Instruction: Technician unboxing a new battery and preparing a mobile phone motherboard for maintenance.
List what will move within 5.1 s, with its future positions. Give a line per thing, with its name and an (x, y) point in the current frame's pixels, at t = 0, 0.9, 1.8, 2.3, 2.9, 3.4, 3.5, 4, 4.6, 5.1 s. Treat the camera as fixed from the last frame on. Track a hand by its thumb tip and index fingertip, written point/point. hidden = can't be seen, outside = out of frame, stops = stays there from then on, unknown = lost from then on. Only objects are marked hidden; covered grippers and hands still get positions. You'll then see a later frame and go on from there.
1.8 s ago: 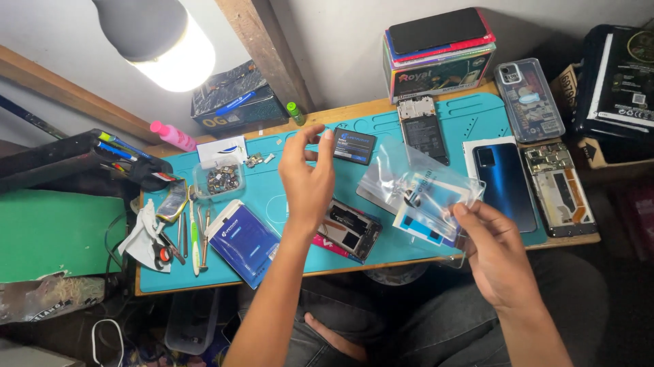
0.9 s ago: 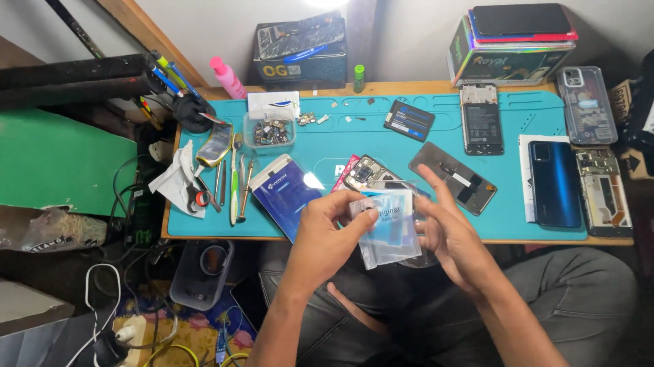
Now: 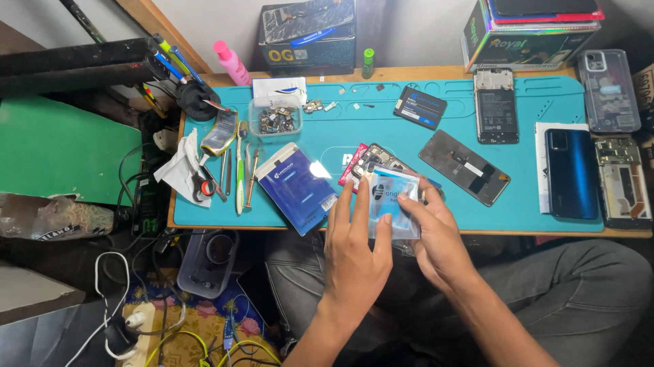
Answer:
clear plastic battery tray with sleeve: (393, 204) (399, 192) (421, 214) (429, 196) (433, 188) (444, 228) (439, 227) (437, 213) (420, 194) (252, 205)
left hand: (388, 222)/(366, 182) (322, 219)/(293, 163) (367, 250)/(418, 176) (419, 237)/(413, 169) (443, 228)/(412, 170) (405, 248)/(457, 201) (406, 244)/(452, 207) (389, 229)/(446, 209) (399, 221)/(393, 211) (233, 230)/(232, 227)
right hand: (406, 199)/(407, 174) (421, 176)/(413, 171) (432, 215)/(419, 178) (497, 173)/(437, 162) (506, 175)/(445, 158) (483, 146)/(412, 184) (481, 144)/(426, 183) (490, 134)/(427, 177) (444, 193)/(431, 160) (304, 187)/(308, 156)

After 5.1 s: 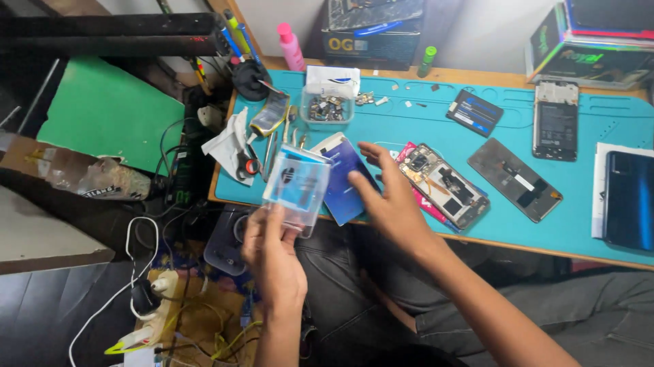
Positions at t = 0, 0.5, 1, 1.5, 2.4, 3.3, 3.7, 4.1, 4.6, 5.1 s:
clear plastic battery tray with sleeve: (297, 189) (309, 183) (271, 182) (274, 186) (415, 165) (453, 176) hidden hidden hidden hidden
blue cardboard battery box: (344, 177) (344, 177) (332, 172) (335, 166) (442, 205) (461, 198) (475, 196) (473, 197) (460, 206) (460, 210)
left hand: (276, 211)/(275, 208) (283, 200)/(266, 164) (248, 190)/(244, 181) (250, 192)/(245, 181) (397, 189)/(380, 185) (461, 223)/(454, 191) (447, 223)/(462, 192) (427, 222)/(462, 188) (442, 201)/(441, 191) (437, 201)/(439, 198)
right hand: (353, 178)/(359, 147) (330, 188)/(334, 174) (310, 191)/(331, 146) (315, 196)/(346, 129) (430, 245)/(464, 154) (447, 232)/(486, 144) (444, 227)/(503, 142) (444, 235)/(489, 149) (439, 241)/(473, 163) (437, 241)/(460, 172)

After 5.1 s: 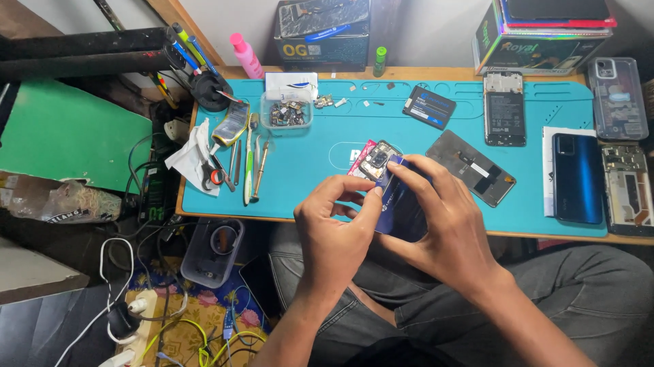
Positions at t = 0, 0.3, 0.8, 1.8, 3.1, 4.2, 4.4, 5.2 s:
blue cardboard battery box: (401, 202) (405, 199) (407, 191) (411, 230) (397, 226) (304, 190) (294, 186) (298, 191)
left hand: (374, 195)/(374, 192) (380, 197)/(387, 184) (376, 193)/(384, 180) (394, 185)/(394, 180) (400, 189)/(383, 181) (341, 227)/(291, 185) (326, 220)/(295, 179) (399, 228)/(383, 198)
right hand: (386, 233)/(394, 166) (392, 227)/(398, 152) (392, 216)/(409, 149) (397, 221)/(400, 182) (415, 190)/(410, 181) (343, 212)/(337, 186) (384, 207)/(388, 173) (470, 204)/(473, 188)

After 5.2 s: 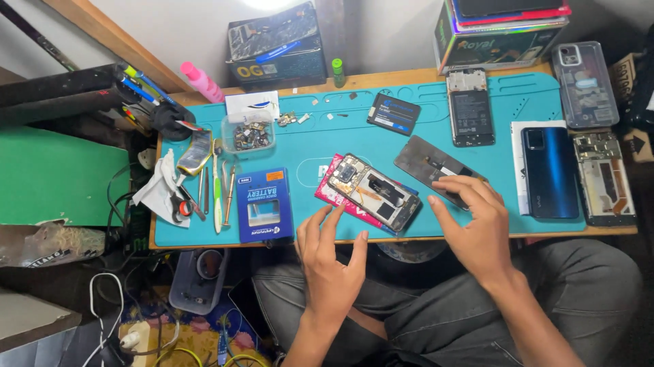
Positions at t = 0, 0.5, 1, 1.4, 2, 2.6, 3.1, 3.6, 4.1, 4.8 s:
phone display panel with flex cable: (437, 170) (439, 173) (436, 166) (438, 166) (443, 200) (447, 218) (441, 212) (469, 214) (457, 218) (405, 225)
left hand: (364, 236)/(344, 207) (359, 239)/(347, 220) (359, 245)/(347, 227) (356, 247)/(345, 229) (437, 194)/(431, 192) (468, 283)/(456, 194) (421, 239)/(412, 214) (405, 255)/(395, 224) (355, 206)/(352, 189) (334, 190)/(334, 176)
right hand: (434, 204)/(436, 187) (443, 199)/(466, 166) (440, 197)/(459, 157) (443, 198)/(465, 162) (464, 203)/(458, 186) (474, 209)/(455, 198) (454, 242)/(452, 229) (480, 223)/(467, 213) (476, 211)/(455, 197) (408, 218)/(393, 210)

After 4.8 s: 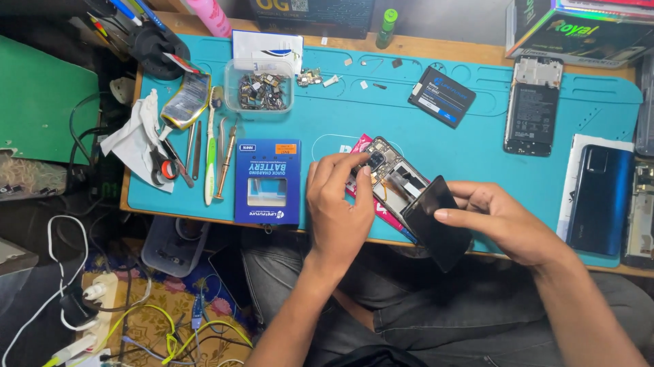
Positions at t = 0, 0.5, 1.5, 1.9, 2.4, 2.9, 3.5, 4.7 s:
phone display panel with flex cable: (436, 223) (451, 235) (453, 227) (437, 232) stops
left hand: (364, 174)/(367, 156) (369, 176)/(372, 157) (384, 184)/(393, 166) (380, 186)/(394, 168) (376, 184)/(385, 165) (379, 207)/(388, 178) (389, 184)/(391, 170) (377, 177)/(384, 159)
right hand: (444, 218)/(422, 199) (460, 227)/(436, 205) (465, 221)/(444, 198) (442, 223)/(422, 205) (440, 223)/(421, 207) (437, 224)/(422, 202) (437, 222)/(423, 201) (434, 221)/(421, 207)

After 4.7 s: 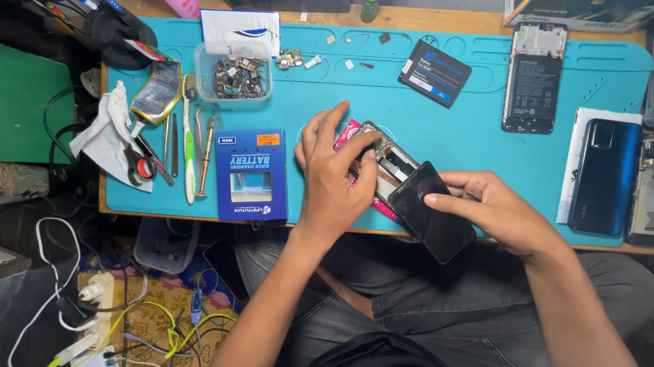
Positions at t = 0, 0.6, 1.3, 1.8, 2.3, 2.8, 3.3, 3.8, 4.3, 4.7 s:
phone display panel with flex cable: (431, 212) (430, 214) (427, 217) (425, 216) (425, 215) (423, 213) (422, 211) (425, 209) (429, 178) (431, 183)
black and blue phone battery: (434, 73) (434, 73) (434, 73) (434, 73) (434, 73) (434, 73) (434, 73) (434, 73) (434, 73) (454, 64)
left hand: (371, 159)/(378, 139) (374, 159)/(372, 122) (376, 157)/(372, 123) (378, 158)/(372, 123) (378, 159)/(374, 123) (377, 156)/(372, 123) (371, 154)/(359, 107) (378, 152)/(352, 110) (369, 164)/(368, 144) (432, 75)/(452, 14)
right hand: (433, 203)/(419, 187) (435, 203)/(419, 187) (432, 204)/(416, 188) (432, 204)/(414, 187) (432, 205)/(414, 186) (430, 202)/(413, 184) (429, 201)/(412, 182) (431, 195)/(412, 180) (416, 219)/(440, 145) (418, 212)/(437, 144)

